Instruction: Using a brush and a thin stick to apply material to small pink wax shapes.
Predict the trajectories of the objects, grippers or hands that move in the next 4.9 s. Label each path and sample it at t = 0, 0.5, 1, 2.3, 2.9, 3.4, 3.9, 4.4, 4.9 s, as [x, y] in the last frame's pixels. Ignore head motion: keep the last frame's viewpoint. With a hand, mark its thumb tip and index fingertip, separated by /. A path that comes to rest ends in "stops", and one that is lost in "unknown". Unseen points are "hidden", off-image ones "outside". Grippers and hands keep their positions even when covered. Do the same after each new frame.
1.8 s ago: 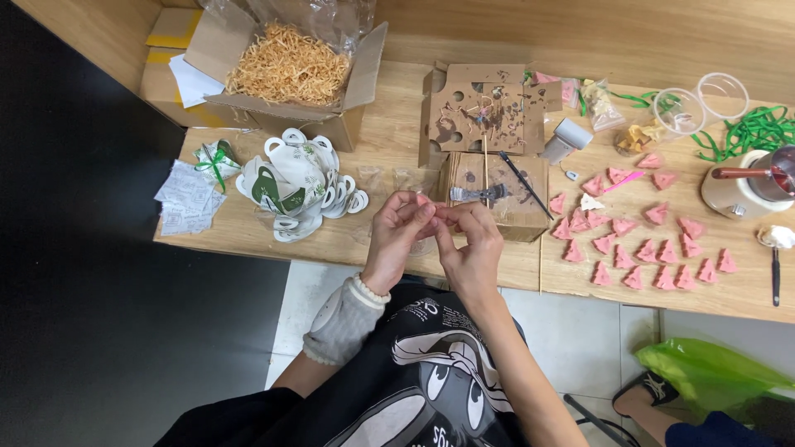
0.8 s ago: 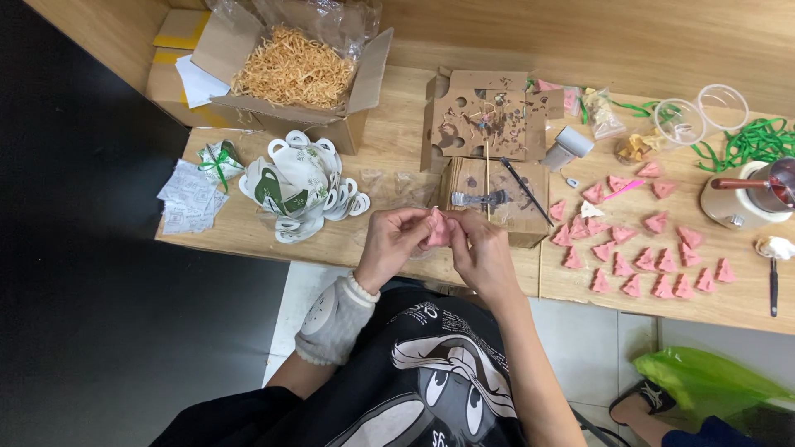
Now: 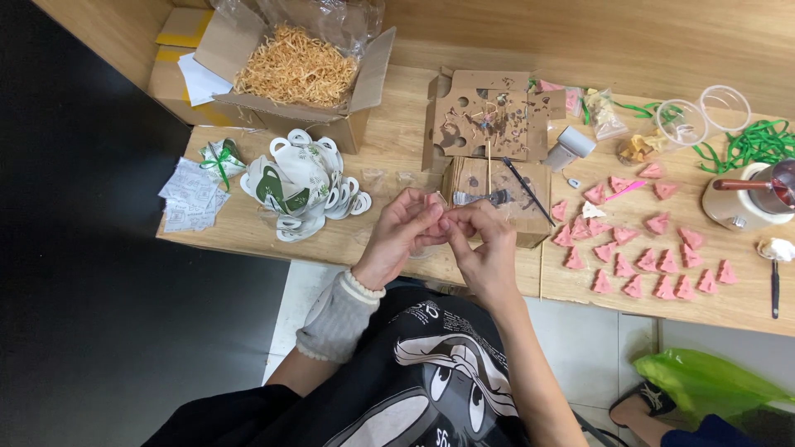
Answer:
pink tree-shaped wax piece in clear mold: [439, 222] [438, 218] [447, 210] [420, 230] [420, 227] [403, 226] [418, 223] [446, 237] [606, 284]
left hand: [433, 207]/[435, 203] [432, 204]/[450, 204] [434, 211]/[443, 194] [409, 211]/[422, 217] [402, 198]/[424, 216] [389, 197]/[417, 202] [423, 246]/[423, 184] [456, 263]/[455, 200] [413, 215]/[416, 208]
right hand: [442, 224]/[447, 217] [449, 220]/[449, 218] [456, 226]/[449, 219] [425, 241]/[425, 225] [417, 241]/[423, 242] [504, 224]/[507, 213] [525, 243]/[532, 239] [458, 241]/[448, 230] [608, 291]/[610, 292]

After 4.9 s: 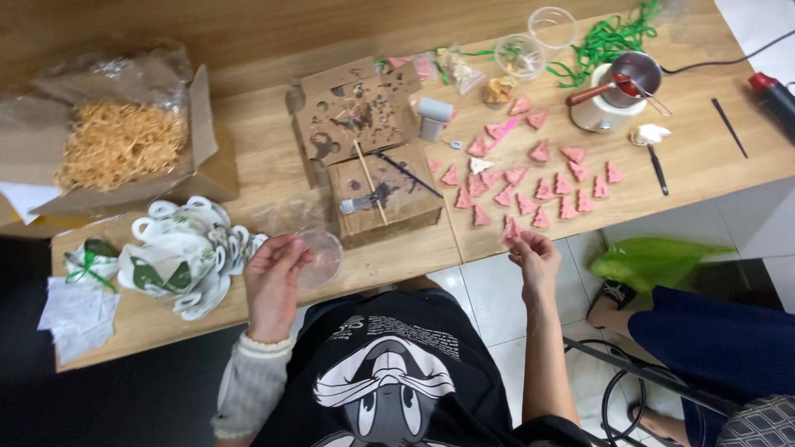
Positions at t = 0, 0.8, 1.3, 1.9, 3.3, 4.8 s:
pink tree-shaped wax piece in clear mold: [512, 230] hidden hidden [513, 181] stops
pink tree-shaped wax piece in clear mold: [477, 147] [477, 147] [477, 147] [458, 143] [298, 262] [286, 258]
left hand: [292, 247]/[294, 238] [320, 224]/[332, 224] [339, 220]/[352, 221] [345, 222]/[356, 223] [307, 237]/[335, 226] [277, 239]/[306, 234]
right hand: [517, 235]/[520, 234] [533, 173]/[539, 175] [483, 139]/[493, 118] [449, 158]/[461, 130] [333, 251]/[320, 236] [427, 222]/[432, 222]

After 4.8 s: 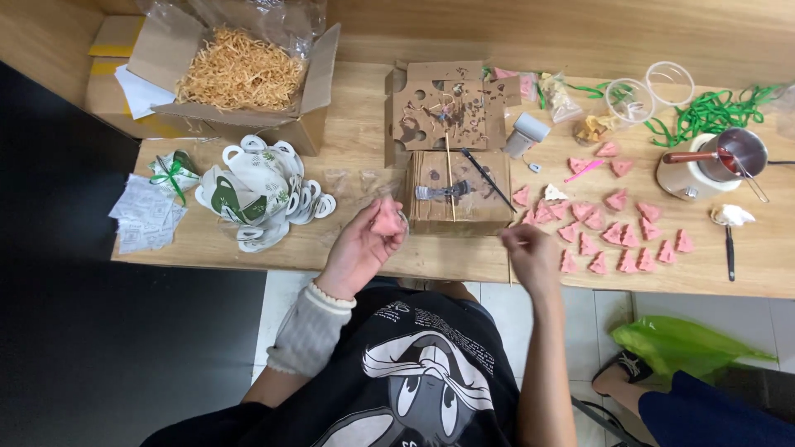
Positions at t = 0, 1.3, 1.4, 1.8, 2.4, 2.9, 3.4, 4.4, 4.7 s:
pink tree-shaped wax piece in clear mold: [386, 221] [398, 232] [399, 232] [399, 232] [400, 231] [401, 233] [402, 234] [407, 231] [406, 226]
thin wooden stick: [450, 176] [490, 223] [494, 227] [487, 230] [490, 225] [482, 232] [483, 235] [484, 238] [485, 246]
left hand: [372, 203]/[397, 207] [394, 205]/[406, 216] [395, 205]/[406, 216] [396, 204]/[406, 214] [396, 204]/[408, 213] [398, 205]/[412, 216] [399, 207]/[412, 217] [405, 204]/[421, 217] [400, 200]/[415, 210]
right hand: [503, 233]/[505, 234] [434, 216]/[435, 217] [428, 213]/[432, 214] [421, 214]/[428, 216] [422, 215]/[427, 216] [424, 213]/[425, 211] [424, 219]/[427, 220] [427, 214]/[428, 213] [430, 215]/[427, 206]

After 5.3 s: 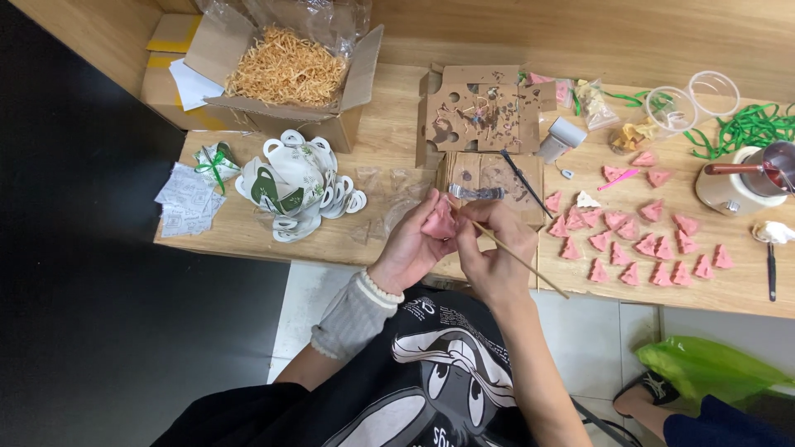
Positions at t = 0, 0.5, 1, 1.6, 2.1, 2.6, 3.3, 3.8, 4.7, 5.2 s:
thin wooden stick: [509, 252] [500, 264] [503, 252] [511, 259] [514, 259] [516, 265] [493, 281] [502, 268] [515, 210] [520, 212]
right hand: [465, 217]/[469, 218] [460, 223]/[465, 221] [460, 222]/[462, 222] [465, 228]/[464, 226] [465, 226]/[464, 224] [465, 226]/[466, 226] [444, 234]/[452, 234] [450, 228]/[456, 231] [458, 214]/[458, 214] [467, 209]/[469, 212]

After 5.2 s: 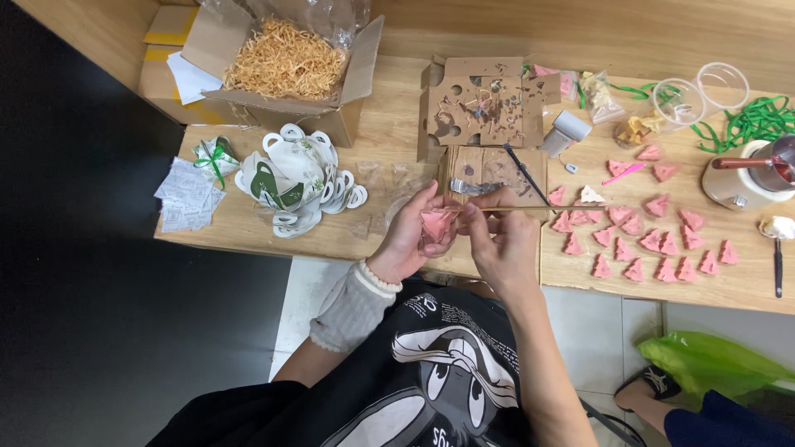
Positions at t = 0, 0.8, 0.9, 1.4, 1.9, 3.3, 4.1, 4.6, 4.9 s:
pink tree-shaped wax piece in clear mold: [436, 225] [441, 222] [442, 221] [441, 222] [447, 206] [446, 205] [444, 206] [447, 209] [447, 213]
thin wooden stick: [522, 209] [528, 219] [526, 221] [527, 214] [523, 248] [524, 250] [520, 239] stops
left hand: [429, 182]/[457, 207] [428, 180]/[457, 203] [430, 181]/[456, 203] [430, 179]/[457, 207] [436, 182]/[464, 186] [433, 179]/[458, 184] [434, 181]/[459, 192] stops
right hand: [468, 205]/[469, 208] [472, 206]/[476, 208] [474, 204]/[476, 207] [474, 205]/[475, 205] [461, 216]/[466, 217] [452, 221]/[458, 225] [449, 224]/[456, 225] [456, 227]/[461, 227] [455, 228]/[460, 231]

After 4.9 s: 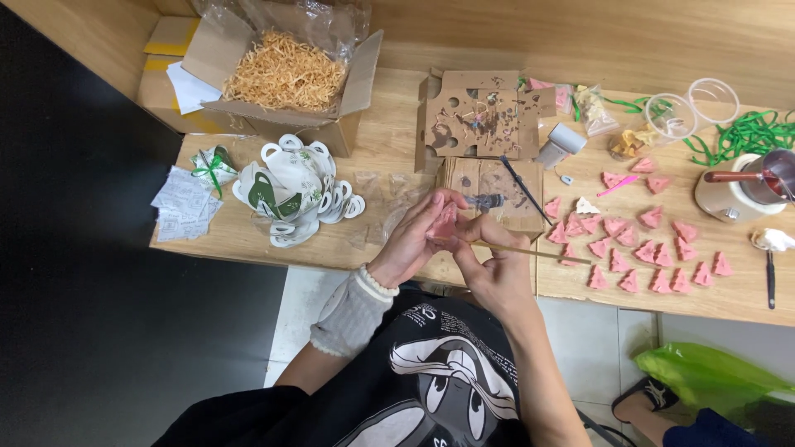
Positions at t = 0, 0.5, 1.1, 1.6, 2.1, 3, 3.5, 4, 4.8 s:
thin wooden stick: [519, 251] [526, 244] [518, 249] [530, 244] [519, 262] [532, 261] [530, 262] [524, 262] [526, 256]
right hand: [452, 239]/[456, 242] [456, 236]/[458, 239] [467, 238]/[472, 240] [471, 227]/[478, 231] stops

